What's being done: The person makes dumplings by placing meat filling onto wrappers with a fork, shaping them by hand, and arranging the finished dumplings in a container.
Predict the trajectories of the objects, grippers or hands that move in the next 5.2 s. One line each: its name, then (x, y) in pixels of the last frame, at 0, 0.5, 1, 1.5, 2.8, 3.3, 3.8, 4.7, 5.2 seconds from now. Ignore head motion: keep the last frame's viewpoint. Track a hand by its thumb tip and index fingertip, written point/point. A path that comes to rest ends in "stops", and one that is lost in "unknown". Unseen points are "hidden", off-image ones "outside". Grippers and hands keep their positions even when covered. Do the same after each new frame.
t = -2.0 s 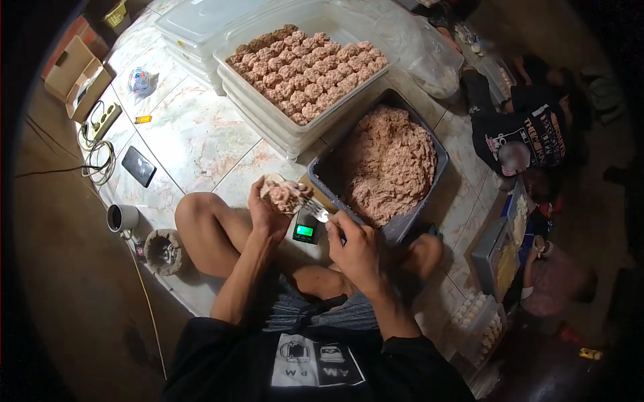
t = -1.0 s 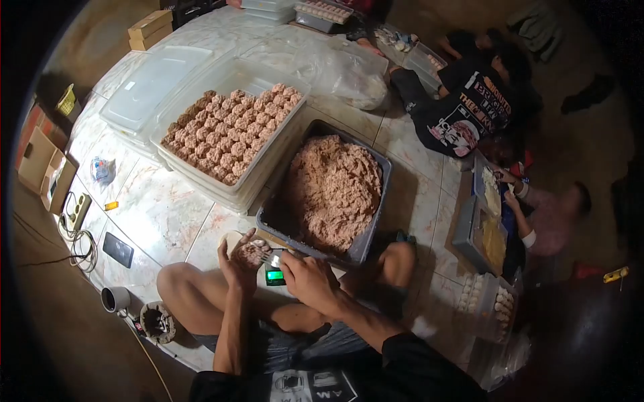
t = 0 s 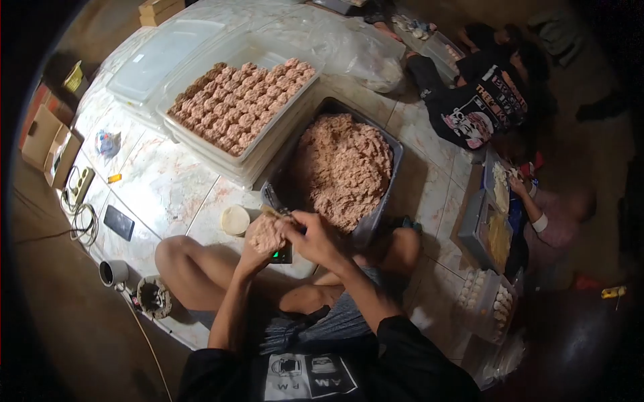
metal fork with blue handle: (292, 222) (302, 248) (304, 242) (301, 245) (307, 255) (368, 190) (309, 249) (298, 250) (304, 239)
open-topped meat dumpling: (266, 235) (277, 241) (267, 226) (276, 241) (286, 242) stops
left hand: (283, 228)/(280, 222) (293, 245)/(285, 240) (296, 235)/(280, 216) (299, 246)/(288, 235) (296, 247)/(287, 242) (299, 245)/(284, 240) (299, 250)/(296, 245) (294, 249)/(285, 242) (297, 243)/(289, 233)
right hand: (280, 223)/(288, 226) (294, 253)/(290, 251) (310, 243)/(307, 236) (305, 246)/(301, 241) (310, 255)/(317, 261) (367, 189)/(369, 185) (312, 248)/(317, 246) (301, 250)/(306, 248) (307, 238)/(312, 237)

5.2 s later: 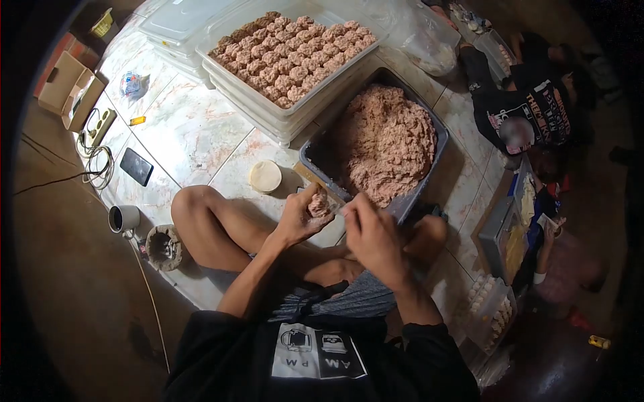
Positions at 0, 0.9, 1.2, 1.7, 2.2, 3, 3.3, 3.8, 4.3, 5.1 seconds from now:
metal fork with blue handle: (344, 210) (342, 214) (392, 204) (406, 203) (381, 200) (376, 189) (387, 202) (317, 196) (328, 207) (343, 186)
open-topped meat dumpling: (318, 205) (318, 206) (288, 196) (297, 179) (308, 191) (308, 197) (308, 197) hidden hidden hidden
open-topped meat dumpling: hidden hidden hidden hidden hidden hidden (271, 177) (291, 187) (293, 193) (292, 194)
left hand: (330, 212)/(324, 200) (329, 210)/(321, 203) (314, 199)/(303, 199) (309, 189)/(302, 182) (307, 204)/(312, 189) (278, 179)/(274, 172) (265, 165)/(265, 167) (293, 175)/(308, 179) (256, 164)/(302, 175) (259, 164)/(307, 172)
right hand: (348, 209)/(353, 209) (351, 215)/(356, 215) (388, 202)/(394, 203) (412, 206)/(413, 206) (389, 200)/(387, 199) (379, 187)/(380, 189) (386, 202)/(388, 192) (317, 203)/(322, 203) (329, 206)/(334, 207) (328, 198)/(336, 190)

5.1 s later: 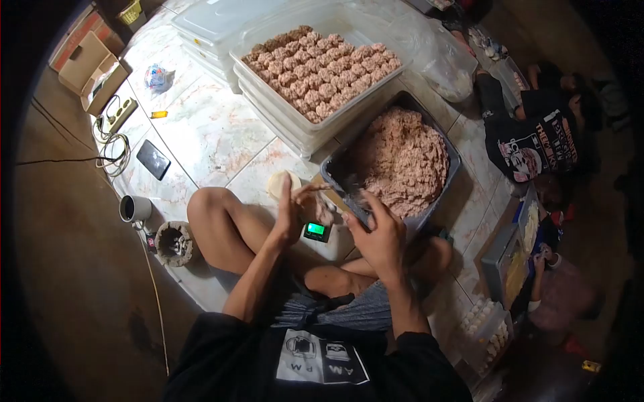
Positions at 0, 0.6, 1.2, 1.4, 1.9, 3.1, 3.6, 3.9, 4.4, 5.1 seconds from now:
metal fork with blue handle: (362, 202) (367, 215) (353, 236) (356, 230) (371, 227) (357, 235) (397, 221) (362, 229) (361, 230) (403, 198)
open-topped meat dumpling: (311, 205) (319, 205) (329, 214) (332, 201) (325, 208) (332, 224) (338, 216) (332, 225) (335, 222) (305, 192)
left hand: (282, 173)/(327, 185) (339, 212)/(329, 198) (356, 227)/(343, 206) (355, 227)/(339, 195) (351, 222)/(342, 206) (339, 234)/(334, 225) (355, 233)/(341, 223) (347, 233)/(341, 225) (346, 234)/(340, 224) (331, 196)/(317, 199)
right hand: (348, 213)/(355, 206) (365, 220)/(363, 222) (353, 234)/(351, 228) (360, 237)/(360, 227) (370, 233)/(367, 233) (360, 234)/(366, 241) (402, 218)/(400, 230) (370, 228)/(370, 240) (366, 228)/(372, 236) (405, 198)/(406, 192)

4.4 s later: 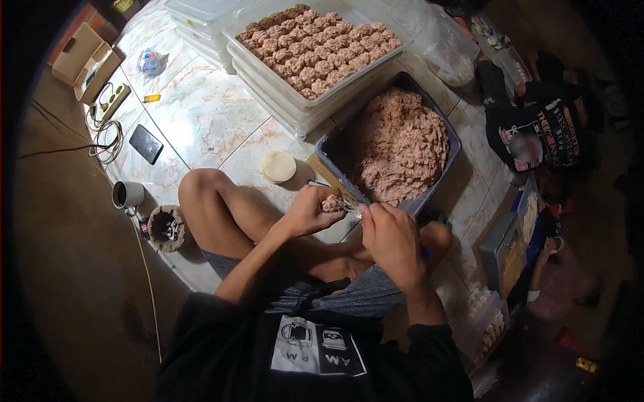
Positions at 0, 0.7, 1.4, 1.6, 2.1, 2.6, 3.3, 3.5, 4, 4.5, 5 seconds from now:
metal fork with blue handle: (357, 212) (402, 180) (393, 189) stops
open-topped meat dumpling: hidden hidden (332, 144) (357, 20) hidden hidden hidden hidden hidden hidden hidden
open-topped meat dumpling: (331, 203) (300, 171) (279, 183) (302, 179) (293, 177) hidden hidden hidden hidden (317, 200) (320, 104)
left hand: (342, 215)/(336, 205) (326, 176)/(312, 178) (298, 169)/(286, 182) (323, 177)/(309, 173) (314, 161)/(306, 165) (311, 165)/(305, 166) (322, 188)/(320, 166) (310, 184)/(309, 146) (270, 146)/(277, 151) (289, 170)/(286, 166) (289, 169)/(285, 165)
right hand: (363, 209)/(369, 218) (403, 179)/(405, 174) (325, 150)/(323, 139) (356, 19)/(355, 11) (296, 3)/(312, 8) outside/(324, 2) (336, 202)/(332, 174) (324, 201)/(317, 182) (310, 206)/(311, 197) (341, 232)/(344, 219) (311, 210)/(310, 207)

